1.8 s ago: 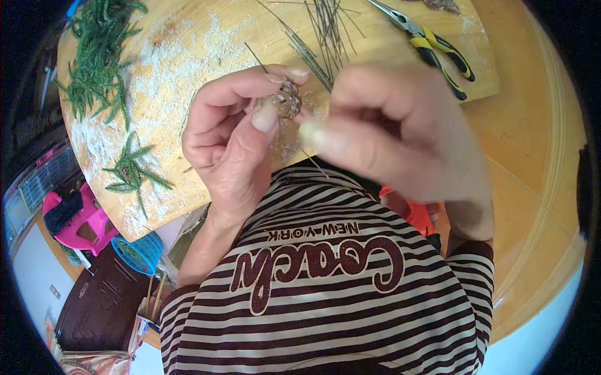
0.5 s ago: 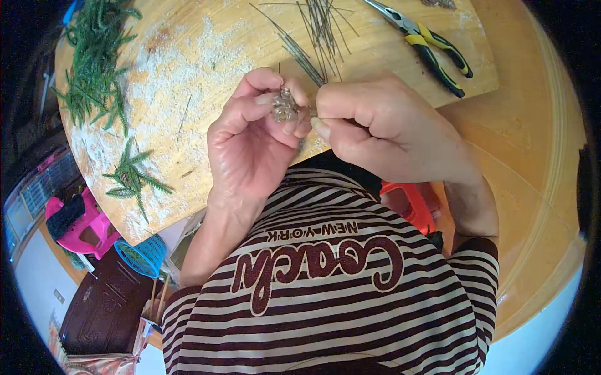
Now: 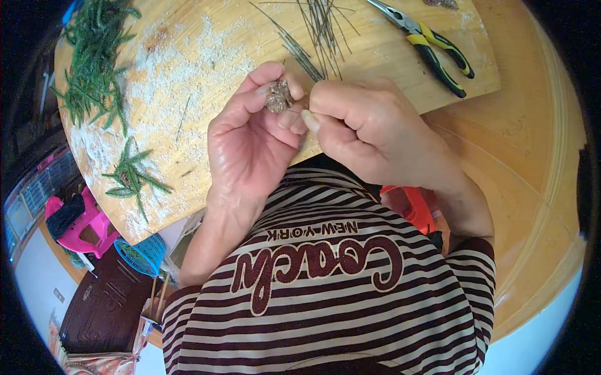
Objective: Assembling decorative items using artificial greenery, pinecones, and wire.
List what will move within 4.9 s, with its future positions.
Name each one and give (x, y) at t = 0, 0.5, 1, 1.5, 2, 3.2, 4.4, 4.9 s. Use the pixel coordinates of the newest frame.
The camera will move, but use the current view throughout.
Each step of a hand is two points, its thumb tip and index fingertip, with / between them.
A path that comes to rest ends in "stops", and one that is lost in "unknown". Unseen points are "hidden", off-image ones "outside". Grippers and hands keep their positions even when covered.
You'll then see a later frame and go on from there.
small brown pinecone: (278, 97) (292, 112) (305, 110) (307, 114) (318, 135) (313, 140) (282, 123) (276, 126)
thin floral wire: (299, 110) (313, 117) (324, 118) (327, 123) (344, 150) (341, 154) (303, 118) (285, 114)
left hand: (257, 87)/(272, 66) (271, 91)/(284, 72) (297, 106)/(311, 89) (321, 129)/(319, 99) (334, 158)/(330, 124) (327, 157)/(303, 131) (294, 129)/(288, 108) (289, 137)/(283, 116)
right hand: (320, 120)/(346, 126) (346, 120)/(367, 120) (364, 126)/(385, 125) (354, 131)/(378, 137) (318, 94)/(361, 119) (329, 102)/(368, 126) (319, 122)/(320, 116) (290, 118)/(288, 109)

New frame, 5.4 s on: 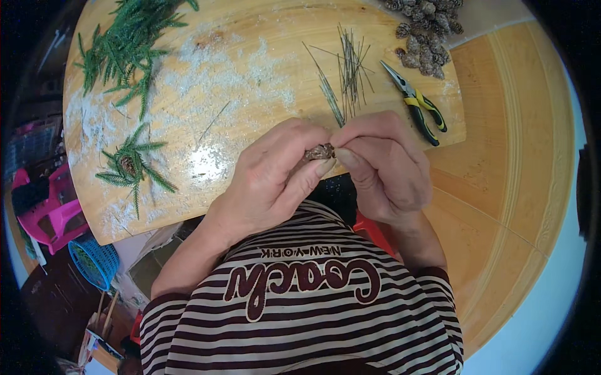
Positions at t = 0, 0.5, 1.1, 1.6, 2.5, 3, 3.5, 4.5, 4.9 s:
small brown pinecone: (319, 153) (317, 146) (339, 165) (317, 167) (301, 174) (303, 177) (316, 175) (315, 189) (315, 174)
thin floral wire: (335, 150) hidden hidden (331, 153) (313, 159) (318, 173) (329, 168) (334, 173) (330, 165)
left hand: (322, 166)/(328, 143) (322, 163)/(328, 139) (341, 177)/(348, 165) (316, 163)/(331, 155) (298, 157)/(317, 151) (302, 181)/(319, 177) (322, 185)/(330, 170) (305, 170)/(309, 159) (316, 183)/(314, 167)
right hand: (339, 151)/(347, 147) (336, 144)/(346, 134) (361, 159)/(370, 153) (339, 161)/(345, 158) (325, 160)/(319, 152) (330, 173)/(331, 165) (331, 165)/(334, 163) (335, 178)/(336, 170) (334, 167)/(333, 157)

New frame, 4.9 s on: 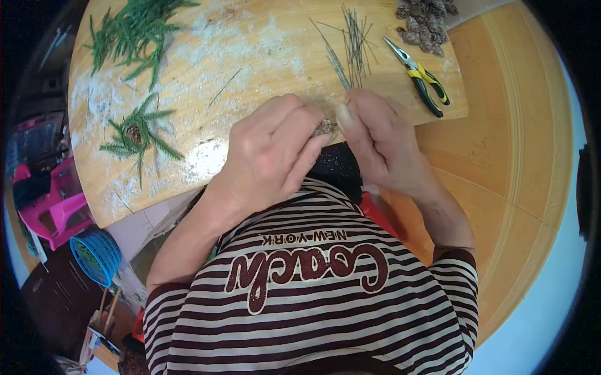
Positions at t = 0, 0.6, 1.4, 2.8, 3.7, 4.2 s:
small brown pinecone: (324, 128) (312, 102) (337, 54) (307, 13) (290, 48) (298, 44)
thin floral wire: (338, 119) (327, 80) (333, 36) outside (306, 16) (308, 5)
green artificial pine sprig: hidden hidden hidden outside (216, 32) (245, 47)
left hand: (325, 138)/(323, 120) (320, 107)/(314, 89) (318, 86)/(330, 35) outside (193, 22)/(204, 23) (211, 60)/(230, 40)
right hand: (342, 121)/(341, 112) (329, 94)/(335, 99) (337, 62)/(330, 39) (310, 15)/(299, 3) (300, 36)/(281, 29) (307, 29)/(288, 28)

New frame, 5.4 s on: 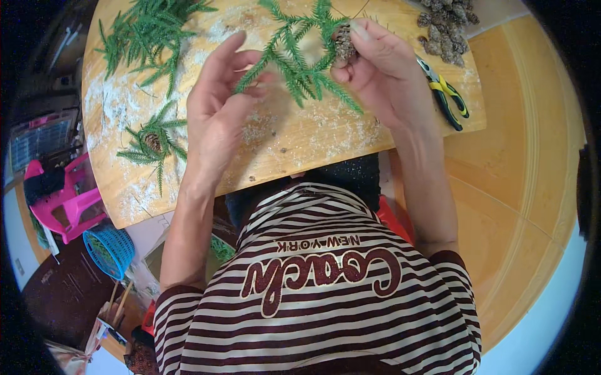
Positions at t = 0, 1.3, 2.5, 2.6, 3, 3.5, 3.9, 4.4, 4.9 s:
small brown pinecone: (344, 45) (378, 81) (325, 66) (321, 67) (325, 67) (331, 84) (330, 95) (326, 95) (322, 100)
thin floral wire: (360, 15) (352, 51) hidden hidden (279, 54) (299, 70) (306, 78) (302, 74) (301, 74)
green artificial pine sprig: (300, 56) (285, 55) (295, 50) (296, 51) (302, 53) (311, 66) (317, 75) (316, 75) (314, 80)
left hand: (253, 92)/(250, 39) (246, 61)/(266, 50) (267, 67)/(276, 43) (277, 64)/(274, 48) (281, 67)/(283, 53) (299, 86)/(302, 76) (313, 93)/(307, 81) (311, 90)/(306, 80) (306, 90)/(303, 80)
right hand: (361, 30)/(343, 32) (384, 78)/(363, 62) (334, 82)/(323, 54) (332, 82)/(319, 55) (339, 65)/(330, 23) (346, 98)/(324, 71) (337, 108)/(326, 72) (325, 107)/(321, 69) (321, 114)/(320, 72)

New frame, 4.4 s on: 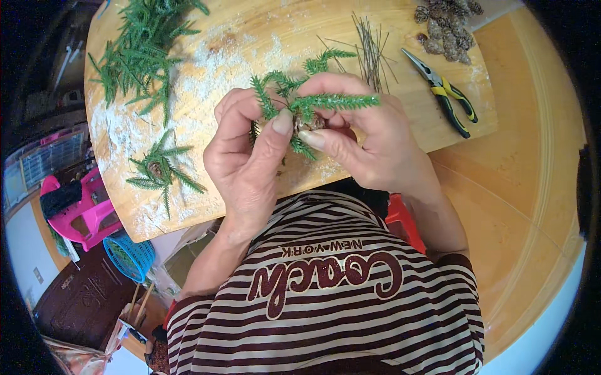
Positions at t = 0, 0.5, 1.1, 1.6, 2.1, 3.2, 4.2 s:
small brown pinecone: (308, 122) (305, 128) (298, 142) (290, 144) (288, 152) (274, 166) (257, 184)
thin floral wire: (281, 103) (279, 103) (283, 113) (278, 105) (274, 115) (268, 130) (256, 155)
green artificial pine sprig: (295, 101) (294, 107) (299, 119) (293, 125) (295, 134) (279, 146) (263, 164)
left hand: (290, 120)/(285, 108) (283, 123)/(280, 111) (288, 131)/(284, 117) (285, 127)/(278, 109) (281, 130)/(267, 115) (267, 146)/(262, 134) (254, 166)/(240, 97)
right hand: (308, 135)/(301, 93) (307, 140)/(301, 96) (322, 83)/(309, 62) (295, 108)/(304, 103) (290, 118)/(299, 117) (278, 132)/(287, 127) (270, 156)/(268, 142)

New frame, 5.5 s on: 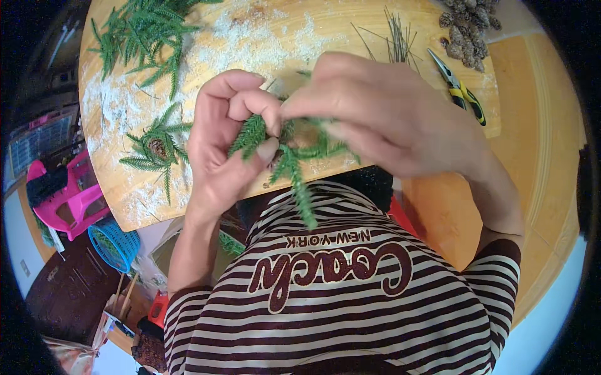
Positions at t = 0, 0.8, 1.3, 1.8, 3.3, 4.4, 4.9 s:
small brown pinecone: hidden (287, 200) (290, 173) (302, 168) hidden hidden hidden
thin floral wire: (271, 86) hidden hidden hidden hidden hidden (324, 112)
green artificial pine sprig: (284, 148) (303, 177) (312, 152) (323, 148) (313, 140) (317, 124) (324, 128)
left hand: (273, 145)/(258, 79) (302, 164)/(315, 79) (264, 81)/(280, 83) (318, 125)/(318, 131) (304, 136)/(297, 85) (306, 124)/(290, 74) (315, 129)/(315, 105)
right hand: (325, 114)/(318, 106) (337, 162)/(330, 151) (341, 146)/(347, 144) (357, 156)/(351, 147) (356, 140)/(335, 131) (343, 125)/(338, 108) (338, 115)/(344, 104)

